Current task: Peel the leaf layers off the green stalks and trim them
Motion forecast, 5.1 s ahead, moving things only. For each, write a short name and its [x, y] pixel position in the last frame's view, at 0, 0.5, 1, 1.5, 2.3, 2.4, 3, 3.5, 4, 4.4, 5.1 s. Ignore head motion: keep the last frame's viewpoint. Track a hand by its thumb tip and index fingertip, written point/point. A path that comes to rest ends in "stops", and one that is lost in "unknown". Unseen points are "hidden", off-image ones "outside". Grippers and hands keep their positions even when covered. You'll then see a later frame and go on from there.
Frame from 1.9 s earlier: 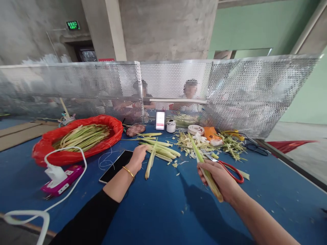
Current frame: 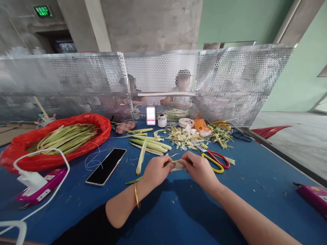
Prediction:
red and yellow scissors: [210, 157] [208, 156] [211, 154] [239, 151] [276, 195] [281, 200] [315, 208] [202, 191] [197, 190] [197, 189] [197, 191]
right hand: [181, 160]/[184, 165] [214, 162]/[212, 159] [215, 158]/[214, 148] [240, 148]/[236, 154] [273, 201]/[271, 186] [277, 204]/[275, 189] [298, 207]/[292, 190] [190, 194]/[193, 184] [185, 195]/[190, 183] [186, 193]/[190, 182] [185, 191]/[191, 191]

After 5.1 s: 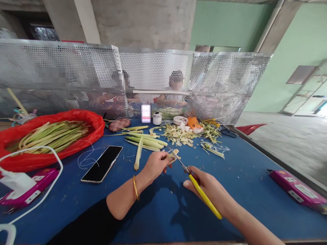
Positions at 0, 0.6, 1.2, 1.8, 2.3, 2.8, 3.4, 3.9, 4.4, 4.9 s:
green stalk leaf: [168, 158] [162, 158] [175, 169] [177, 169] [177, 170] [171, 173] [172, 174] [171, 176] [172, 176] [170, 179]
red and yellow scissors: [194, 180] [206, 166] stops
left hand: [176, 156]/[173, 165] [170, 152]/[169, 151] [163, 147]/[162, 147] [175, 155]/[172, 156] [166, 154]/[164, 148] [168, 153]/[169, 153] [172, 155]/[171, 154] [172, 156]/[171, 154] [172, 156]/[173, 154] [173, 153]/[174, 155]
right hand: [183, 181]/[188, 181] [208, 167]/[209, 164] [166, 154]/[168, 161] [167, 156]/[171, 160] [172, 150]/[173, 155] [168, 153]/[169, 157] [170, 153]/[171, 158] stops

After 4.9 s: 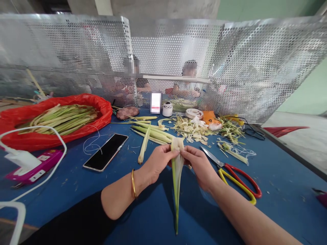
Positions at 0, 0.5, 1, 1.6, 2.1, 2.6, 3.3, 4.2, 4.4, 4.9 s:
green stalk leaf: [177, 180] [176, 181] [173, 183] [173, 185] [169, 185] [171, 176] [175, 173] [179, 169] [177, 168] [174, 165]
pale peeled leaf strip: hidden hidden hidden hidden [180, 158] [186, 148] [188, 147] [180, 146] [180, 143] [177, 151]
left hand: [183, 150]/[184, 152] [183, 151]/[184, 152] [180, 149]/[180, 153] [182, 149]/[183, 154] [176, 144]/[173, 155] [182, 148]/[181, 154] [179, 147]/[176, 153] [180, 148]/[180, 151] [180, 147]/[179, 150] [176, 147]/[174, 152]

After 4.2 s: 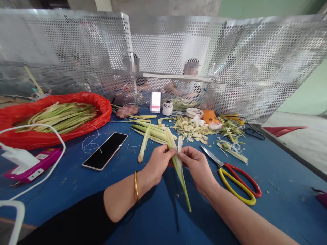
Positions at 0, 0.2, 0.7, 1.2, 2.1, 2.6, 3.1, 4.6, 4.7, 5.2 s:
green stalk leaf: [179, 168] [177, 167] [174, 164] [175, 162] [172, 156] [171, 154] [169, 151] [171, 142] [170, 142] [168, 137]
pale peeled leaf strip: [180, 145] [180, 142] [177, 150] [178, 150] [176, 150] [175, 149] [175, 148] [178, 147] [179, 147] [191, 147]
left hand: [180, 147]/[180, 151] [180, 146]/[180, 150] [176, 147]/[174, 151] [179, 148]/[178, 153] [176, 146]/[174, 151] [173, 145]/[173, 150] [172, 145]/[172, 150] stops
right hand: [177, 152]/[180, 157] [177, 151]/[180, 157] [175, 153]/[178, 159] [175, 153]/[178, 158] [172, 155]/[176, 160] [170, 158]/[175, 162] [171, 157]/[176, 162] [175, 155]/[179, 161] [176, 154]/[180, 161] [185, 151]/[185, 158]

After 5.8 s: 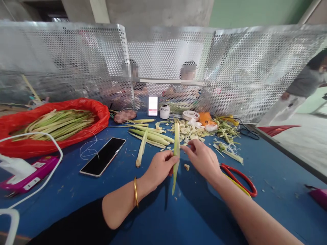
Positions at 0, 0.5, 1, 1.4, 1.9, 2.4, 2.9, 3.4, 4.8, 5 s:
green stalk leaf: [176, 155] [181, 184] [184, 184] [190, 184] [188, 190] [186, 192] [182, 194] [182, 195] [181, 180] [181, 180]
pale peeled leaf strip: hidden hidden hidden hidden hidden hidden hidden hidden [175, 148] [171, 153]
left hand: [181, 156]/[177, 164] [180, 152]/[176, 155] [177, 154]/[177, 155] [178, 156]/[178, 154] [179, 158]/[178, 154] [180, 160]/[178, 153] [178, 161]/[179, 155] [178, 163]/[179, 156] [176, 152]/[174, 154] [176, 154]/[176, 156]
right hand: [183, 145]/[188, 149] [171, 156]/[179, 163] [173, 154]/[177, 161] [175, 154]/[178, 159] [175, 156]/[177, 160] [175, 156]/[178, 160] [175, 158]/[177, 162] [176, 153]/[180, 163] [174, 156]/[179, 163] [174, 156]/[177, 162]

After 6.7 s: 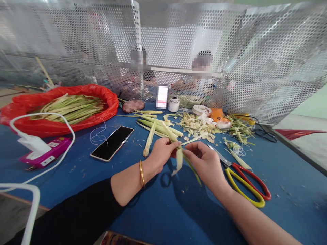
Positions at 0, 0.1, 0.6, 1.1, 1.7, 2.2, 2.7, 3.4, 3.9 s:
green stalk leaf: [179, 148] [179, 148] [177, 142] [176, 141] [173, 140] [176, 143] [187, 157] stops
pale peeled leaf strip: [179, 160] [168, 165] [177, 157] [176, 164] [177, 153] [193, 146] hidden hidden hidden
left hand: [180, 142]/[179, 145] [179, 140]/[178, 144] [185, 145]/[183, 149] [183, 143]/[182, 148] [181, 143]/[179, 150] [184, 148]/[181, 152] [196, 166]/[189, 169] [187, 146]/[185, 149] [187, 146]/[186, 150]
right hand: [184, 150]/[185, 152] [181, 152]/[184, 156] [186, 148]/[188, 154] [184, 148]/[186, 156] [191, 145]/[191, 151] [218, 129]/[216, 136] [187, 146]/[186, 149] [186, 146]/[187, 151] [185, 147]/[188, 152]

